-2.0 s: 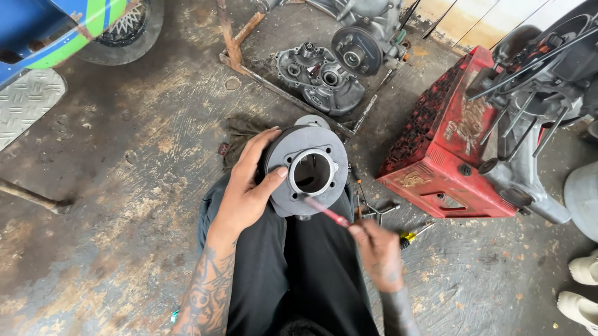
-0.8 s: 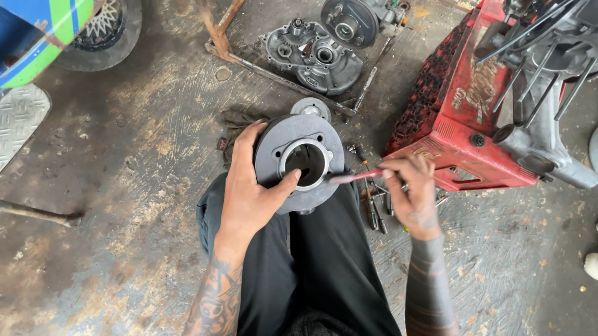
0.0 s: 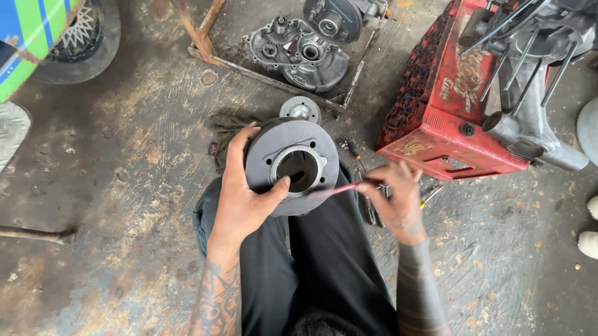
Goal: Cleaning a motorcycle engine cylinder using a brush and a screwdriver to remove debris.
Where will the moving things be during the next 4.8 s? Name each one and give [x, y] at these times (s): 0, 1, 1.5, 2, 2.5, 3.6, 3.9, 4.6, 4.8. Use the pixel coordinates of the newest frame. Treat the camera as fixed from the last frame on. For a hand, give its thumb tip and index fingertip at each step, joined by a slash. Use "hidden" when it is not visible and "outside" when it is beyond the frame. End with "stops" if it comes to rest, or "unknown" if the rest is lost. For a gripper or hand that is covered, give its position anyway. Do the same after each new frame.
red-handled toothbrush: [346, 189] [358, 177] [321, 138] [289, 166] [315, 136] [318, 145] [315, 143] [343, 184] [358, 173]
left hand: [288, 181]/[259, 127] [285, 181]/[257, 127] [285, 182]/[255, 130] [287, 179]/[255, 129] [289, 182]/[254, 130] [277, 193]/[253, 127] [277, 192]/[252, 127] [282, 193]/[259, 134] [282, 193]/[258, 135]
right hand: [355, 187]/[364, 179] [369, 180]/[374, 176] [333, 137]/[343, 140] [299, 163]/[315, 154] [322, 137]/[338, 130] [327, 142]/[343, 133] [324, 143]/[341, 136] [356, 185]/[372, 180] [368, 174]/[384, 174]

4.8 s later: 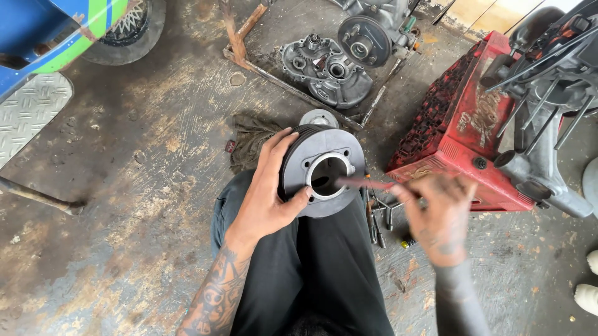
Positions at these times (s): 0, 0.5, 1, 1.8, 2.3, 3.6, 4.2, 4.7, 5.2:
red-handled toothbrush: [381, 186] [379, 190] [376, 187] [378, 156] [376, 159] [375, 160] [391, 164] [388, 164] [385, 165]
left hand: [309, 193]/[298, 135] [309, 190]/[294, 134] [310, 190]/[295, 134] [331, 186]/[326, 123] [356, 173]/[343, 123] [363, 164]/[344, 118] [354, 158]/[349, 112] stops
right hand: [391, 188]/[406, 191] [389, 196]/[394, 201] [386, 186]/[392, 192] [367, 172]/[356, 157] [366, 172]/[356, 158] [363, 171]/[355, 158] [376, 173]/[360, 170] [367, 177]/[361, 170] [363, 177]/[359, 172]

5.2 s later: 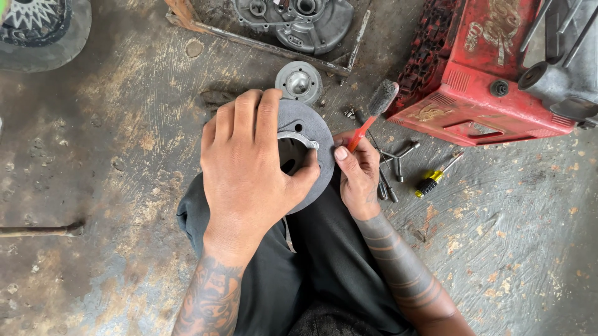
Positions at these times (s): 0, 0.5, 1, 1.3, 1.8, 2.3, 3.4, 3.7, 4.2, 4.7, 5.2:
gray finned engine cylinder: [281, 155] [282, 156] [281, 157] [282, 158] [283, 158] [292, 157] [297, 161] [298, 163] [298, 167] stops
red-handled toothbrush: [364, 128] [362, 127] [361, 128] [362, 129] [363, 128] [372, 139] [336, 191] [332, 197] [347, 186] [367, 178] [410, 142]
left hand: [308, 149]/[275, 92] [307, 139]/[273, 93] [310, 147]/[274, 96] [314, 166]/[277, 94] [309, 184]/[286, 95] [313, 167]/[304, 104] [275, 161]/[298, 108] [276, 161]/[299, 111] [271, 168]/[301, 118] [271, 169]/[302, 122] [276, 161]/[301, 124]
right hand: [339, 151]/[334, 144] [339, 151]/[334, 144] [337, 153]/[334, 144] [337, 153]/[334, 145] [339, 153]/[335, 146] [384, 141]/[339, 152] [347, 172]/[359, 165] [344, 175]/[355, 165] [359, 166]/[367, 155] [386, 161]/[391, 154] [421, 135]/[419, 133]

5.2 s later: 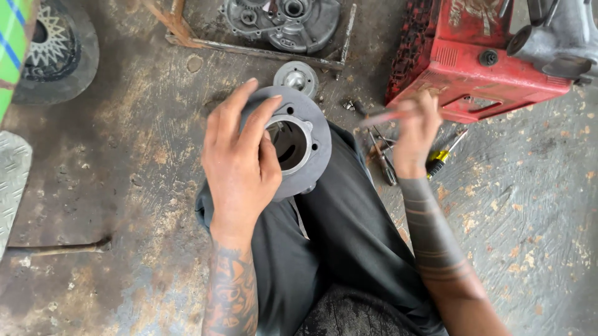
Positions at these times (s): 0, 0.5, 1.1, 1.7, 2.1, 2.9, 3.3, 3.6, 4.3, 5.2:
gray finned engine cylinder: [282, 144] [267, 147] [268, 140] [280, 182] [263, 166] [244, 134] [272, 131] [277, 118] [273, 119] [267, 121]
red-handled toothbrush: [393, 116] [285, 68] [266, 72] [331, 118] [335, 110] [310, 92] [368, 109] [376, 183] [284, 156] [272, 174]
left hand: [262, 138]/[278, 99] [225, 148]/[203, 114] [241, 157]/[210, 130] [251, 227]/[221, 163] [248, 230]/[197, 168] [199, 183]/[183, 109] [245, 174]/[218, 105] [241, 168]/[215, 103] [238, 167]/[212, 106] [222, 172]/[203, 106]
right hand: [402, 108]/[401, 107] [292, 123]/[282, 91] [278, 112]/[282, 89] [304, 186]/[318, 121] [298, 181]/[316, 102] [276, 160]/[298, 85] [376, 144]/[378, 98] [373, 210]/[382, 195] [312, 203]/[298, 159] [288, 185]/[283, 145]

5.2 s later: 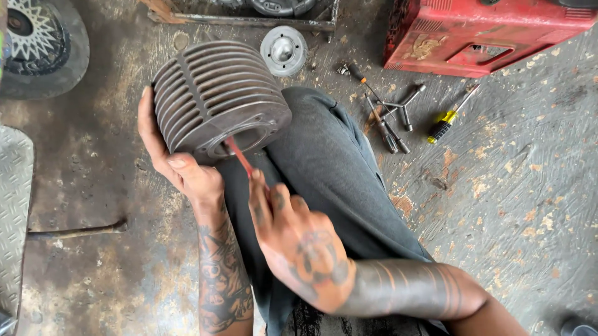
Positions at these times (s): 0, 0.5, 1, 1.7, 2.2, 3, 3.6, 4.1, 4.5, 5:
red-handled toothbrush: [242, 159] [238, 134] [234, 147] [246, 133] [241, 148] [246, 156] [237, 152] [252, 145] [260, 131] [263, 140]
left hand: [171, 164]/[149, 94] [176, 162]/[151, 87] [167, 161]/[145, 92] [176, 158]/[153, 88] [166, 155]/[146, 90] [175, 146]/[148, 93] [168, 140]/[146, 85] [184, 149]/[159, 87] [184, 145]/[156, 86] [184, 141]/[155, 85]
right hand: [263, 168]/[249, 125] [260, 171]/[251, 125] [282, 224]/[265, 178] [261, 179]/[246, 137] [271, 192]/[258, 148] [284, 206]/[265, 163] [274, 205]/[253, 159] [279, 194]/[261, 150] [285, 178]/[264, 131] [301, 199]/[279, 147]

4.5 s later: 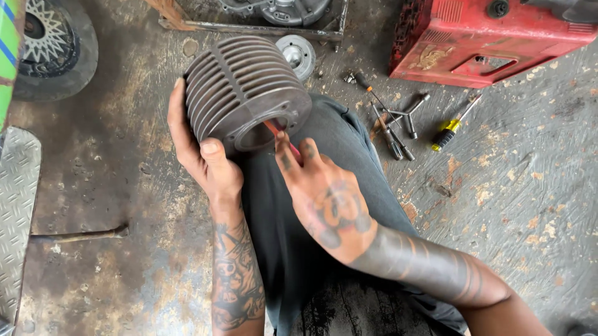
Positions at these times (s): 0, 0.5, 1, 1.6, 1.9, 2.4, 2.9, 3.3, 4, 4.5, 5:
red-handled toothbrush: [278, 133] [281, 142] [281, 130] [269, 143] [280, 131] [284, 141] [270, 163] [274, 172] [289, 158] [281, 171] [278, 158]
right hand: [301, 180]/[282, 133] [316, 201]/[296, 149] [319, 162]/[295, 132] [300, 178]/[273, 148] [314, 168]/[293, 132] [324, 187]/[300, 144] [303, 211]/[285, 169] [301, 206]/[283, 180] [313, 180]/[300, 190] [294, 202]/[291, 183] [308, 195]/[287, 161]

